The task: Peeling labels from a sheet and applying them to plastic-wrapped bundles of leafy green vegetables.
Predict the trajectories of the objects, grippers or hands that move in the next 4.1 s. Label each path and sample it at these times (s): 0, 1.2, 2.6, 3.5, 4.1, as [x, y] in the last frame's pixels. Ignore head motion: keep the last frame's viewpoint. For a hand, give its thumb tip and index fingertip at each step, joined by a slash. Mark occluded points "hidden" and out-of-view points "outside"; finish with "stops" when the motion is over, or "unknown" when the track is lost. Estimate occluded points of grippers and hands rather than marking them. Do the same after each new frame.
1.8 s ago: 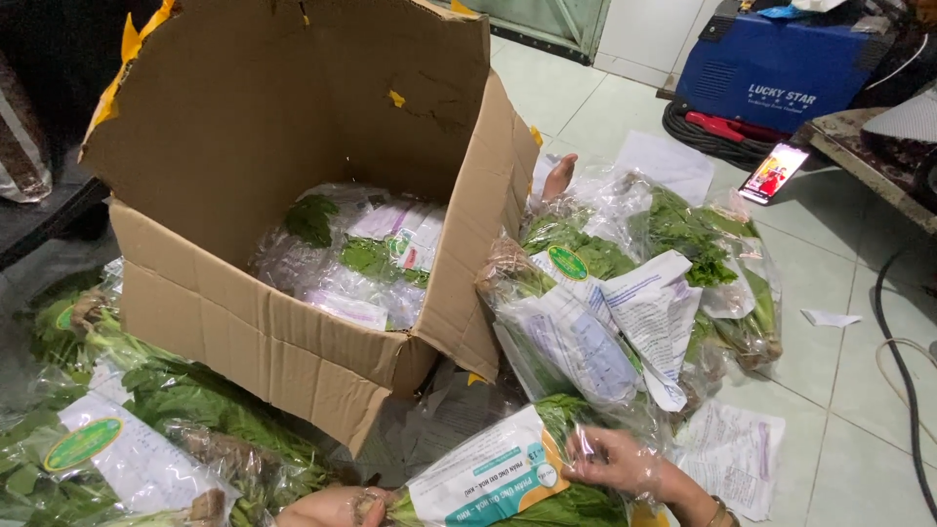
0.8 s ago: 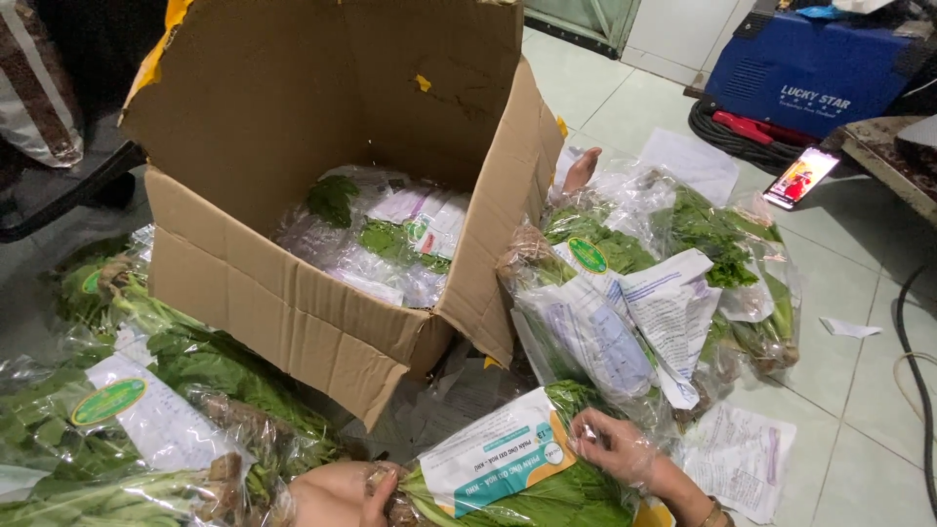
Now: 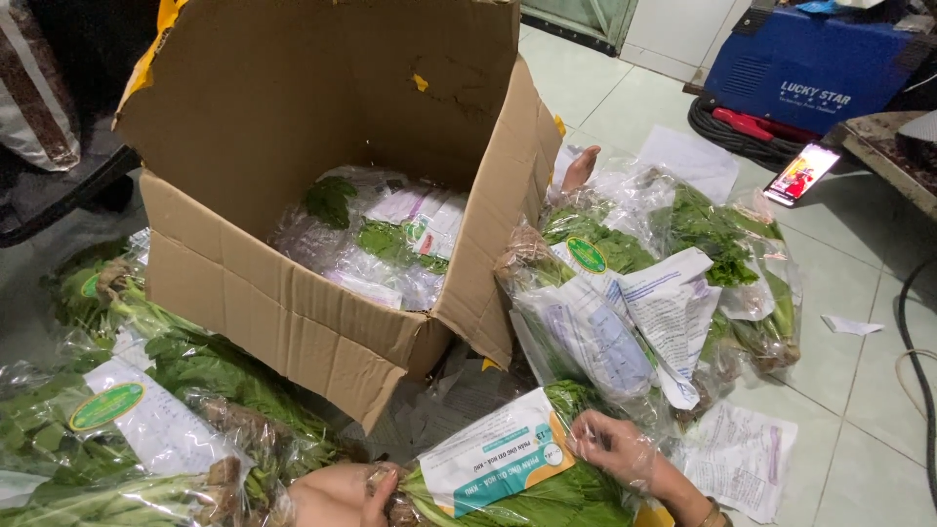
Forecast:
left hand: [383, 467]/[319, 482] [382, 468]/[300, 490] [381, 459]/[317, 483] [387, 465]/[342, 473] [386, 466]/[330, 477]
right hand: [570, 445]/[572, 445] [567, 440]/[569, 443] [552, 438]/[559, 431] stops

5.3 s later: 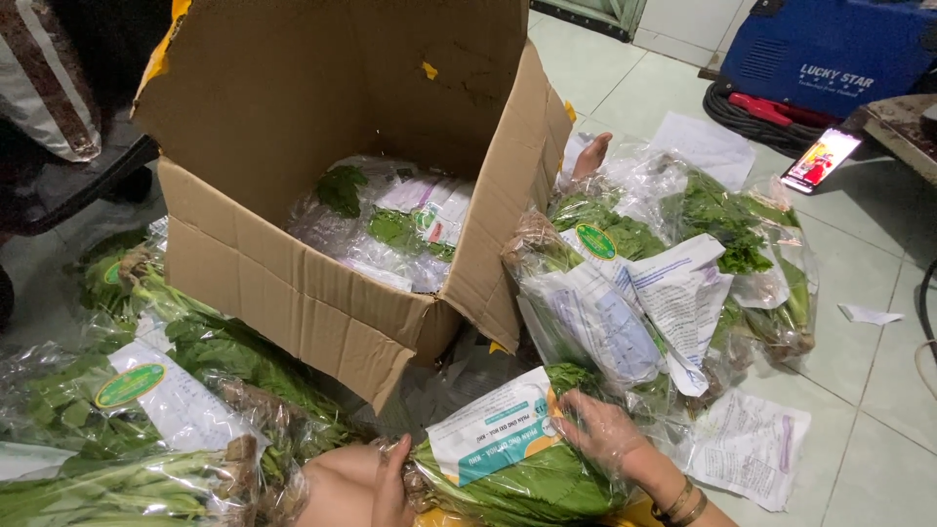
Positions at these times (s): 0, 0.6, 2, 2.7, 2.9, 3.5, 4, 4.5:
plastic-wrapped bundle of long-stemmed greens: [520, 457] [518, 451] [509, 473] [513, 476] [514, 475] [512, 474] [511, 472] [518, 464]
left hand: [408, 435]/[415, 430] [409, 433]/[416, 430] [403, 440]/[411, 429] [405, 444]/[412, 434] [404, 445]/[411, 436] [401, 454]/[408, 453] [400, 454]/[399, 459] [397, 447]/[398, 445]
right hand: [556, 421]/[563, 411] [556, 421]/[561, 411] [563, 427]/[567, 422] [569, 427]/[571, 428] [572, 427]/[572, 424] [553, 420]/[552, 398] [550, 431]/[550, 425] [570, 404]/[563, 409]

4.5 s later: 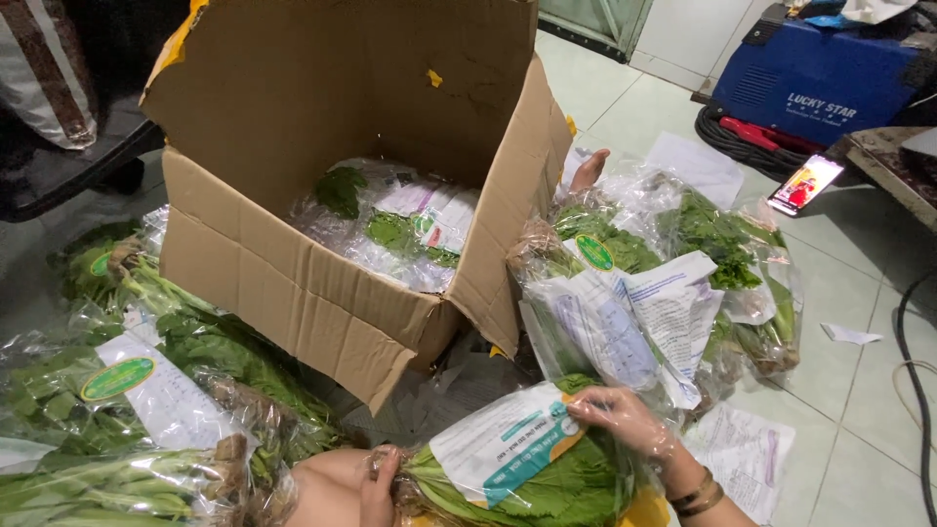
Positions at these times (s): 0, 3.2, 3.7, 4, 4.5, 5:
plastic-wrapped bundle of long-stemmed greens: [520, 465] [58, 346] [89, 355] stops
white paper sheet with teal and orange print: [507, 444] [698, 323] stops
plastic bag of leafy greens with white paper: [591, 322] [587, 338] [616, 380] [541, 451] [530, 430] [538, 420]
left hand: [391, 450]/[391, 448] [121, 423]/[71, 415] [389, 450]/[400, 434] unknown
right hand: [569, 408]/[561, 414] [583, 384]/[610, 311] [666, 404]/[669, 358] [556, 386]/[563, 396] [620, 396]/[617, 363] [694, 194]/[667, 193]

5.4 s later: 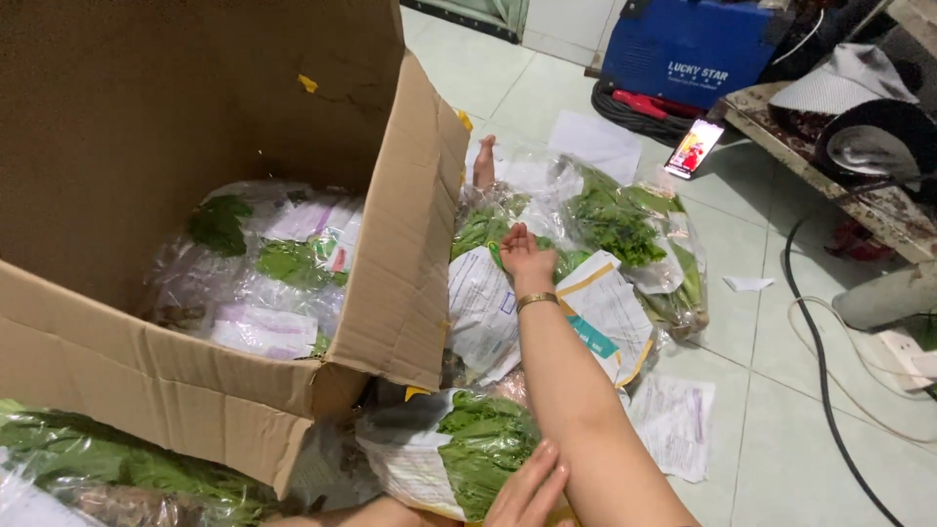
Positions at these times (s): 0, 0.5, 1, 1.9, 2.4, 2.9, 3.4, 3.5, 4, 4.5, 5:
plastic bag of leafy greens with white paper: [451, 451] [451, 451] [451, 451] [451, 451] [451, 451] [478, 462] [460, 458] [464, 461] [461, 467] [454, 462] [455, 456]
left hand: [577, 513]/[567, 464] [565, 480]/[560, 431] [580, 476]/[575, 441] [581, 448]/[575, 424] [605, 499]/[583, 439] [468, 493]/[430, 451] [482, 488]/[453, 479] [459, 486]/[450, 486] [464, 495]/[447, 472] [480, 479]/[451, 467] [444, 480]/[442, 494]
right hand: [553, 252]/[528, 229] [549, 257]/[527, 238] [553, 255]/[527, 238] [547, 252]/[523, 239] [549, 250]/[524, 238] [482, 308]/[474, 332] [498, 476]/[496, 457] [495, 461]/[491, 458] [464, 471]/[442, 436] [446, 455]/[468, 452] [520, 471]/[498, 434]

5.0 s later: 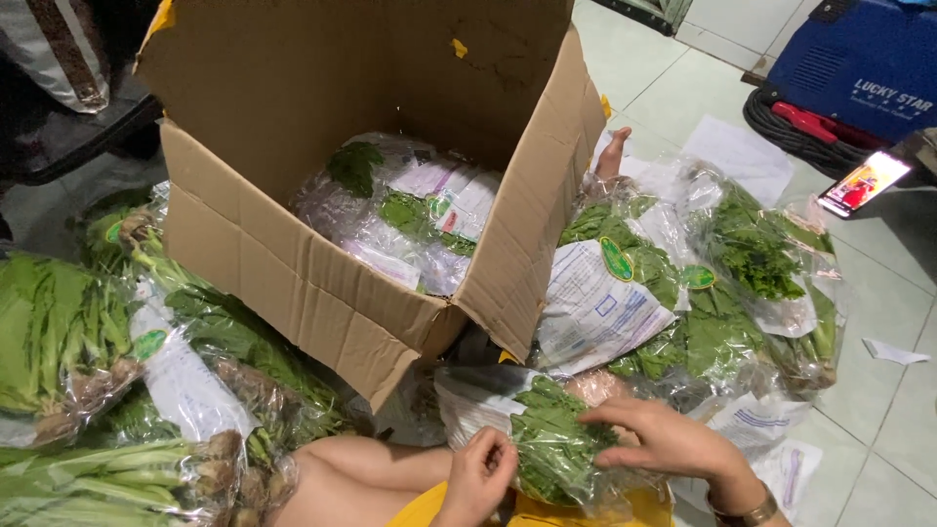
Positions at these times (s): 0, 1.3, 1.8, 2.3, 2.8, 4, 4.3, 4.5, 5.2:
left hand: [511, 448]/[506, 460] [555, 470]/[530, 440] [551, 443]/[547, 456] [539, 444]/[534, 460] [542, 447]/[536, 467] [558, 465]/[546, 478] stops
right hand: [594, 462]/[576, 422] [583, 415]/[588, 421] [574, 413]/[578, 414] [567, 426]/[551, 413] [561, 441]/[541, 442] [559, 467]/[532, 443] [558, 467]/[533, 443] [559, 468]/[537, 447] [561, 470]/[549, 457]

